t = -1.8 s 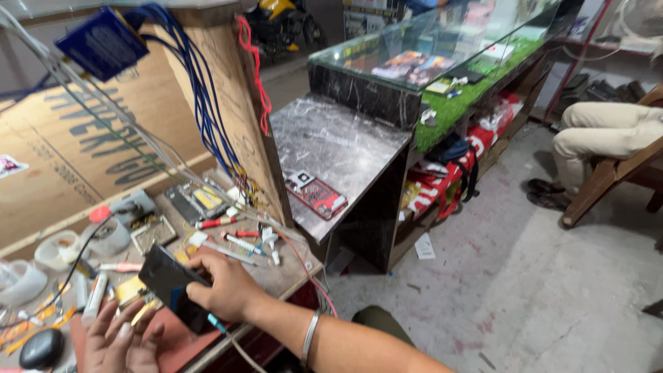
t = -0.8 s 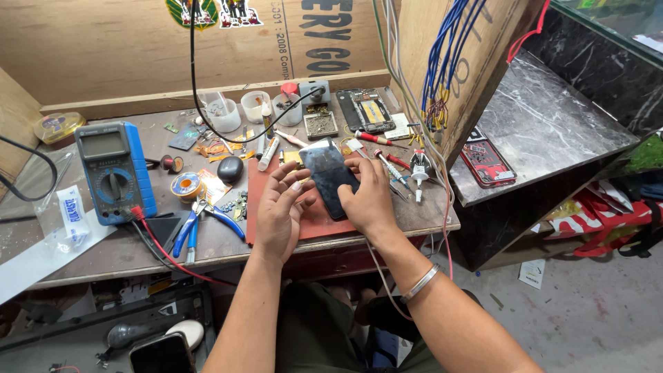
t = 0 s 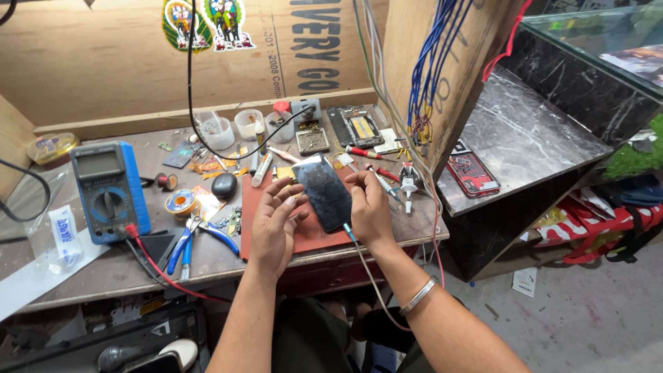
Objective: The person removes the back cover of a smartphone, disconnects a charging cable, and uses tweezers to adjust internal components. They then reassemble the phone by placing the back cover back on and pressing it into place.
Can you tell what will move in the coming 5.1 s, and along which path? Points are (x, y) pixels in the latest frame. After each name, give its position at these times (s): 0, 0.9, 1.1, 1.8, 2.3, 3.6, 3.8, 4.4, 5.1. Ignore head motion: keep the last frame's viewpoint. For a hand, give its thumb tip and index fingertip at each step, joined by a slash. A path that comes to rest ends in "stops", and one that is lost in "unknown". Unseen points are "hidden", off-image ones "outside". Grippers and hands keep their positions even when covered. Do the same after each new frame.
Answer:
black smartphone with charging cable: (324, 194) (310, 188) stops
left hand: (291, 201)/(288, 180) (286, 167)/(282, 145) (289, 164)/(286, 143) (285, 167)/(282, 147) (283, 167)/(280, 148) (281, 172)/(282, 153) (280, 172)/(283, 151) (282, 175)/(283, 154) (279, 179)/(280, 158)
right hand: (358, 184)/(351, 181) (328, 189)/(338, 178) stops

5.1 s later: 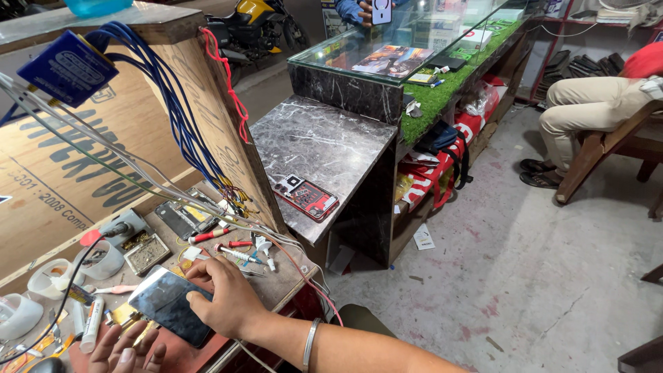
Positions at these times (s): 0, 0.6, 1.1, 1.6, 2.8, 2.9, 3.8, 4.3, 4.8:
left hand: (127, 322)/(118, 296) (128, 320)/(118, 296) (128, 327)/(117, 301) (126, 327)/(115, 302) (129, 342)/(117, 315) stops

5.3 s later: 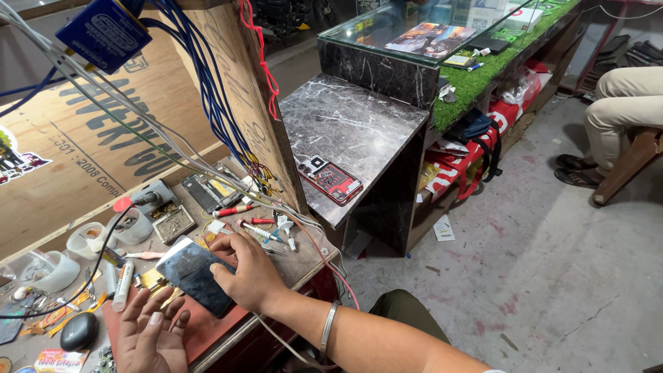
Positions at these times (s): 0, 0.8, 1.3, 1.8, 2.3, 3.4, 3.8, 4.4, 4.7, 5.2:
black smartphone with charging cable: (199, 277) (204, 277) (211, 273) (214, 269) (210, 267) (210, 269) (199, 273) stops
left hand: (157, 310)/(143, 284) (160, 317)/(149, 292) (170, 306)/(157, 282) (175, 295)/(160, 276) (184, 292)/(167, 278) (206, 294)/(179, 271) (197, 299)/(171, 275) stops
right hand: (215, 267)/(218, 248) (218, 266)/(221, 249) (224, 258)/(227, 240) (226, 265)/(225, 238) (225, 268)/(217, 243) (233, 270)/(229, 242) (220, 288)/(210, 269) (215, 295)/(215, 276) (213, 296)/(210, 275) (219, 285)/(213, 270)

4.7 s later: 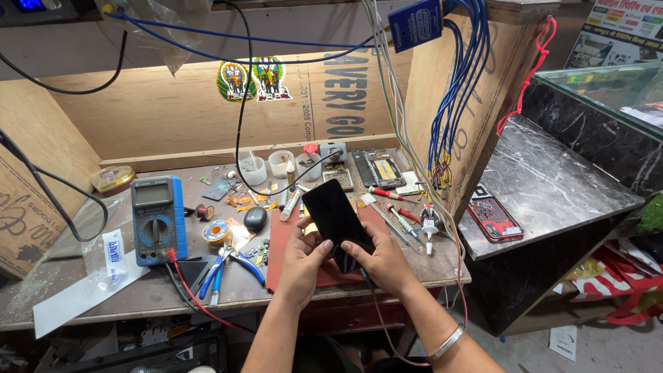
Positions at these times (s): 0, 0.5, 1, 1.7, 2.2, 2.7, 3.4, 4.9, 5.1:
black smartphone with charging cable: (340, 225) (338, 224) (340, 224) (341, 226) (345, 227) (350, 226) (351, 231) (356, 239) (356, 243)
left hand: (329, 241)/(317, 214) (328, 241)/(317, 214) (331, 241)/(321, 214) (331, 240)/(320, 214) (326, 233)/(310, 207) (325, 234)/(313, 212) (325, 235)/(320, 217) (357, 260)/(361, 254) (359, 260)/(363, 252)
right hand: (344, 245)/(346, 229) (350, 239)/(349, 226) (350, 238)/(350, 229) (351, 240)/(355, 214) (358, 233)/(360, 210) (363, 226)/(365, 214) (359, 233)/(368, 216) (364, 221)/(370, 203) (366, 219)/(374, 199)

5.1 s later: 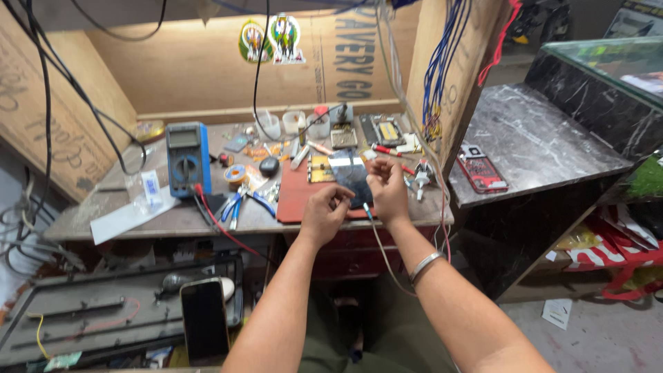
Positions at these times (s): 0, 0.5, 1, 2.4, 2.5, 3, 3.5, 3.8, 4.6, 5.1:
left hand: (354, 196)/(358, 189) (347, 195)/(351, 190) (346, 202)/(350, 198) (348, 203)/(350, 201) (347, 203)/(350, 201) (347, 204)/(351, 201) (347, 204)/(351, 201) (348, 203)/(351, 201) (350, 259)/(355, 248) (364, 324)/(354, 320)
right hand: (361, 160)/(369, 144) (359, 159)/(368, 142) (370, 178)/(376, 164) stops

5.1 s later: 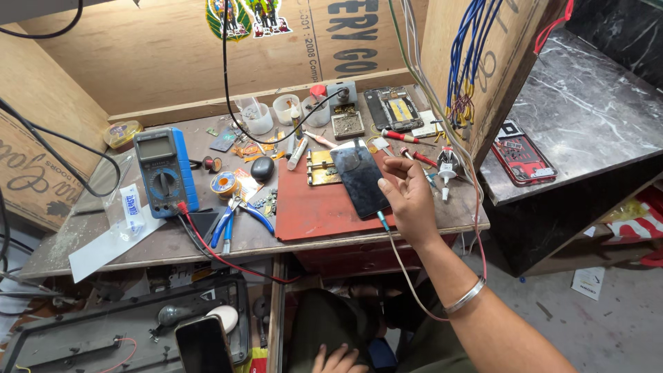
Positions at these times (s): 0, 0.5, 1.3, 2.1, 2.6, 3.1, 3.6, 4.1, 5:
black smartphone with charging cable: (362, 179) (366, 174) (365, 178) (363, 183) (364, 183) (355, 179) (350, 178) (337, 195) (342, 194)
left hand: (388, 352)/(376, 344) outside/(371, 369) (305, 352)/(308, 337) unknown
right hand: (381, 181)/(388, 162) (390, 172)/(397, 154) (386, 176)/(393, 157) (380, 187)/(386, 167) (360, 198)/(380, 161) (348, 205)/(366, 161) (365, 184)/(358, 156) (366, 198)/(335, 178) (374, 197)/(347, 178)

